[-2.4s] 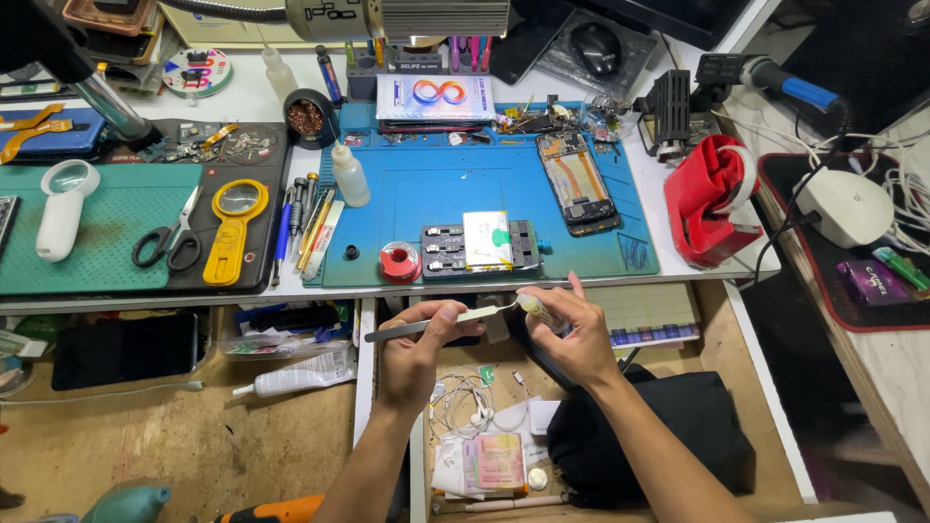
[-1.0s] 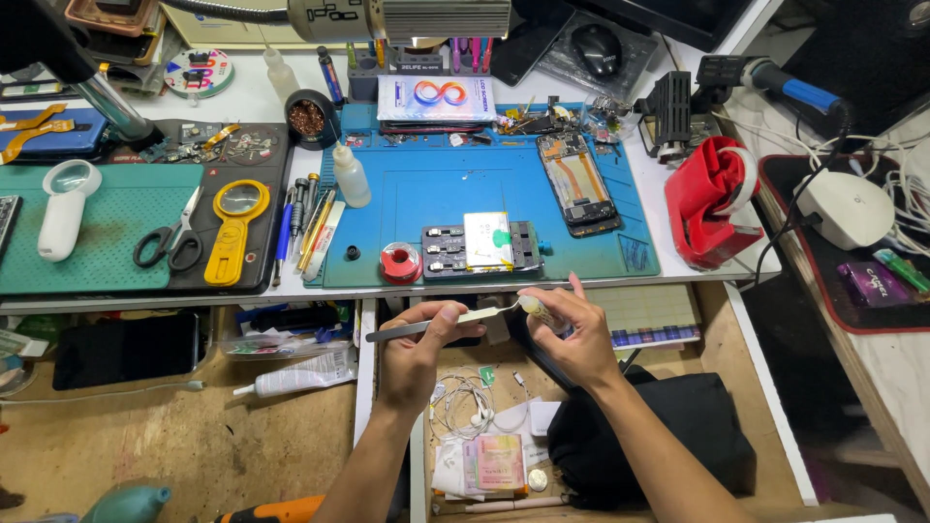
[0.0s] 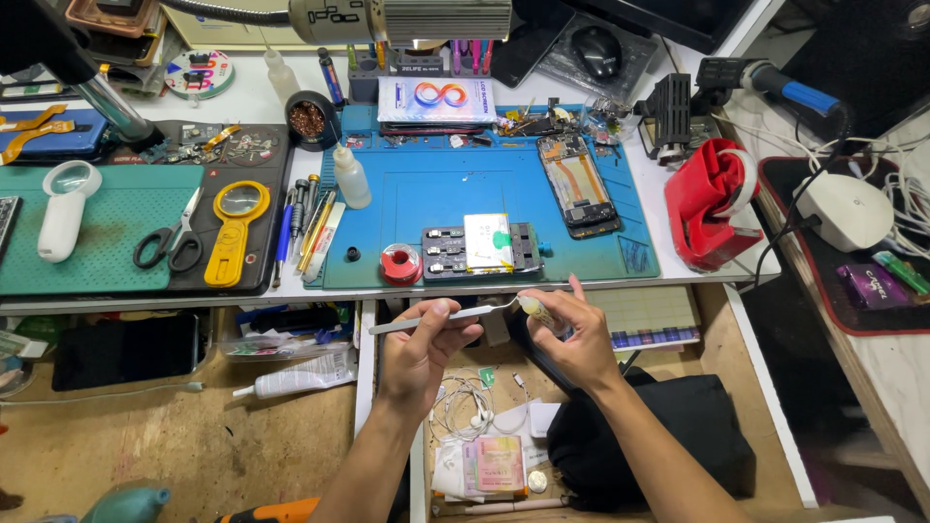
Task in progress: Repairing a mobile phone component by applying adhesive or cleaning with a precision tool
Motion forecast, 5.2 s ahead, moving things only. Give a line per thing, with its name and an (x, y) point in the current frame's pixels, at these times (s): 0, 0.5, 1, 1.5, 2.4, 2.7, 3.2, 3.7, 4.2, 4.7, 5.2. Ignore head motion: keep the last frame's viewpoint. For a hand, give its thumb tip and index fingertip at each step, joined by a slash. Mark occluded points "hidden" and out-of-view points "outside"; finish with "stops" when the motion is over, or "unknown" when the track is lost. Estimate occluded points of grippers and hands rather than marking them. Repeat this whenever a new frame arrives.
curved metal tweezers: (440, 318) (441, 322) (442, 322) (442, 323) (444, 323) (437, 329) (463, 344) (413, 314) (418, 287) stops
small translucent tube of yellowish paste: (539, 312) (539, 316) (542, 316) (542, 317) (539, 316) (544, 312) (548, 307) (562, 296) (548, 296) (545, 297) (521, 309)
left hand: (442, 307)/(455, 308) (445, 309)/(459, 311) (447, 309)/(461, 313) (449, 309)/(461, 313) (445, 310)/(459, 312) (455, 318)/(462, 315) (484, 346)/(481, 326) (433, 297)/(428, 288) (427, 271)/(424, 281) stops
right hand: (531, 323)/(523, 295) (524, 324)/(517, 299) (526, 323)/(521, 297) (527, 322)/(522, 298) (525, 325)/(518, 299) (526, 320)/(521, 294) (535, 315)/(530, 291) (544, 303)/(541, 284) (539, 303)/(530, 288) (534, 306)/(524, 284) (514, 322)/(506, 308)

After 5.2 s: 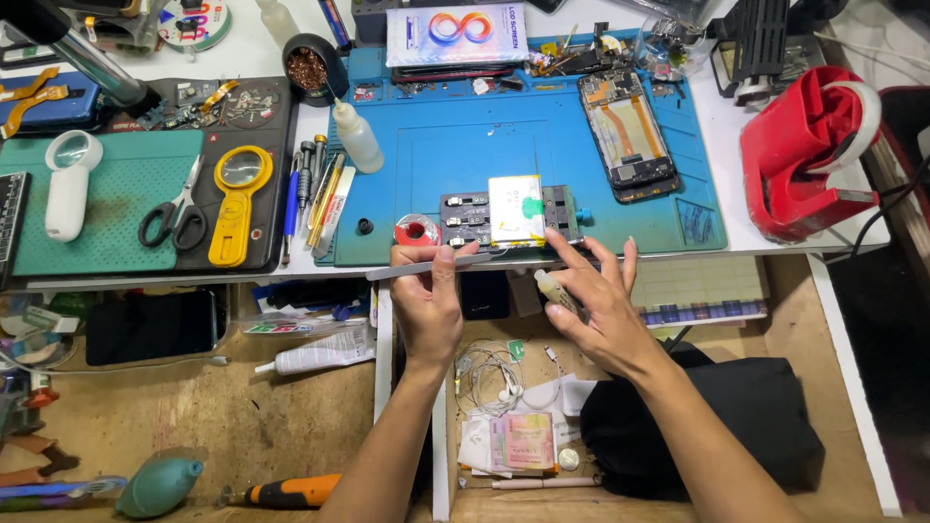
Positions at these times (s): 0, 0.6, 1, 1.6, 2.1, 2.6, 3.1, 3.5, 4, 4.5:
curved metal tweezers: (436, 264) (441, 266) (440, 267) (429, 283) (444, 312) (448, 313) (448, 314) (455, 291) stops
left hand: (445, 247)/(441, 255) (451, 247)/(449, 256) (452, 249)/(448, 258) (439, 264)/(437, 272) (469, 300)/(462, 301) (473, 297)/(467, 299) (458, 301)/(449, 299) (450, 273)/(450, 281) stops

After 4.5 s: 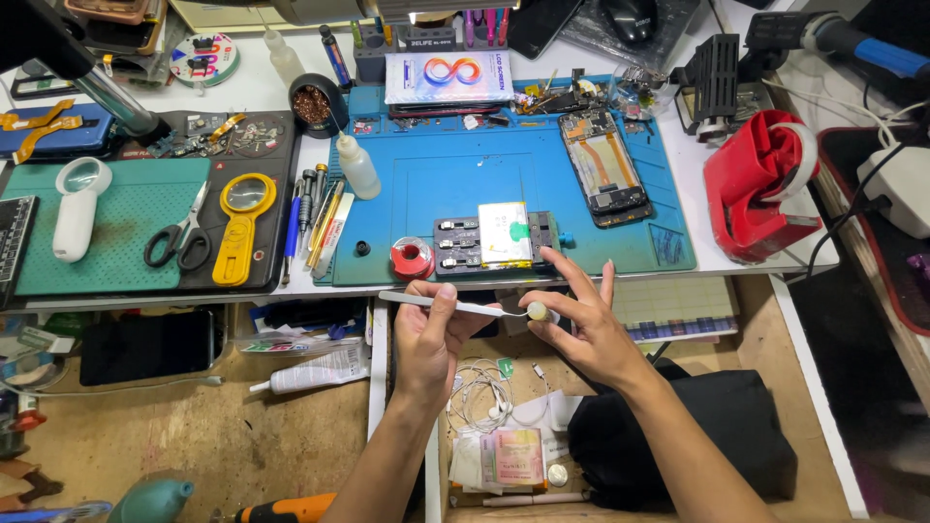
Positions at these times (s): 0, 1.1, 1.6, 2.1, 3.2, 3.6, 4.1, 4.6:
curved metal tweezers: (452, 304) (420, 309) (449, 318) (437, 319) (446, 321) (457, 325) (481, 322) (483, 323)
small translucent tube of yellowish paste: (542, 312) (535, 315) (525, 327) (533, 328) (532, 333) (543, 283) (528, 308) (525, 306)
left hand: (447, 286)/(446, 292) (448, 294)/(454, 281) (463, 315)/(487, 306) (457, 309)/(476, 307) (467, 309)/(469, 290) (472, 310)/(484, 298) (484, 324)/(502, 313) (488, 326)/(501, 316)
right hand: (526, 325)/(518, 304) (526, 325)/(524, 307) (528, 337)/(520, 322) (526, 333)/(520, 317) (526, 341)/(504, 332) (530, 299)/(526, 297) (521, 322)/(518, 309) (520, 322)/(515, 310)

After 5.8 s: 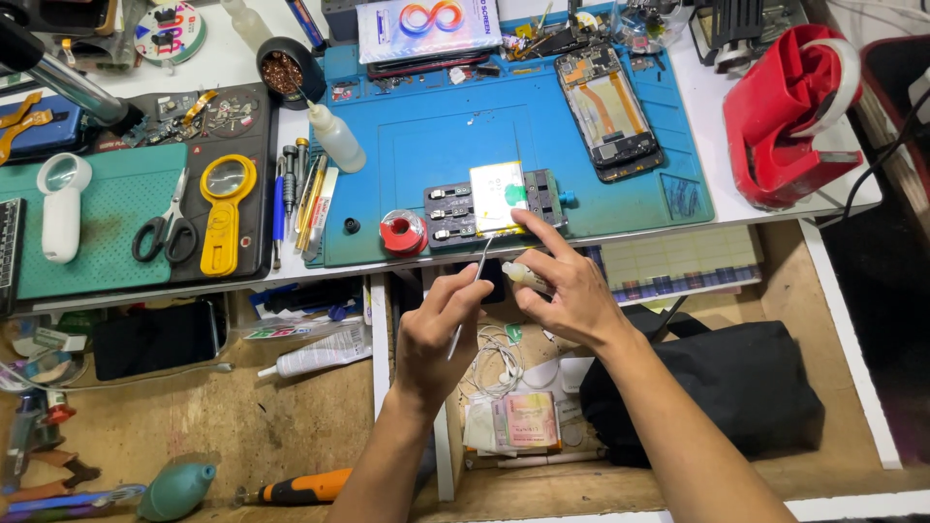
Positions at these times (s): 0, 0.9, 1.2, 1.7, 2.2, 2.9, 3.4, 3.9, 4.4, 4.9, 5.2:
curved metal tweezers: (469, 296) (427, 278) (428, 278) (429, 277) (433, 277) (435, 278) (423, 281) (432, 282) (436, 282) stops
left hand: (472, 299)/(496, 289) (435, 269)/(441, 261) (436, 270)/(442, 260) (436, 269)/(440, 261) (441, 269)/(445, 260) (444, 269)/(448, 261) (431, 272)/(435, 266) (443, 273)/(448, 264) (446, 272)/(451, 265) stops

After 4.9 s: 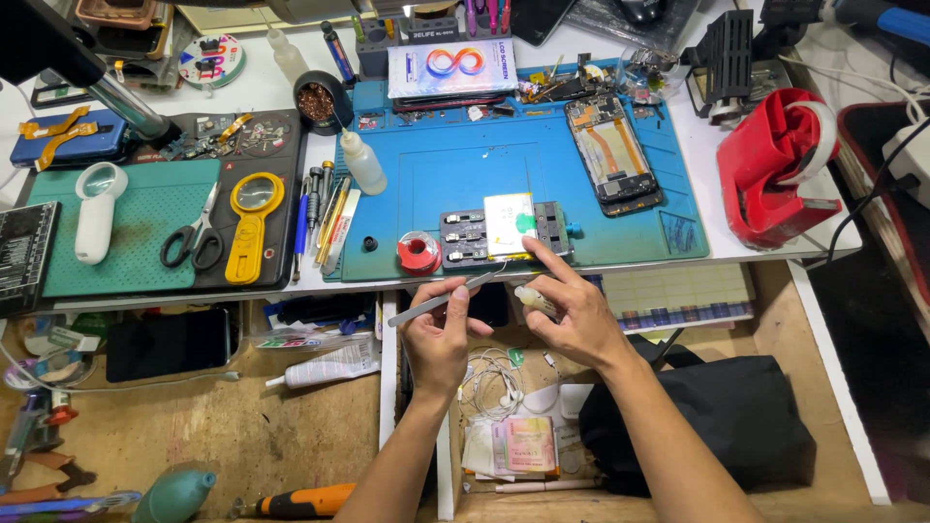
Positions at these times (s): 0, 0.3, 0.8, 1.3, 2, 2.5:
left hand: (460, 289)/(462, 282) (464, 291)/(467, 284) (472, 301)/(476, 293) stops

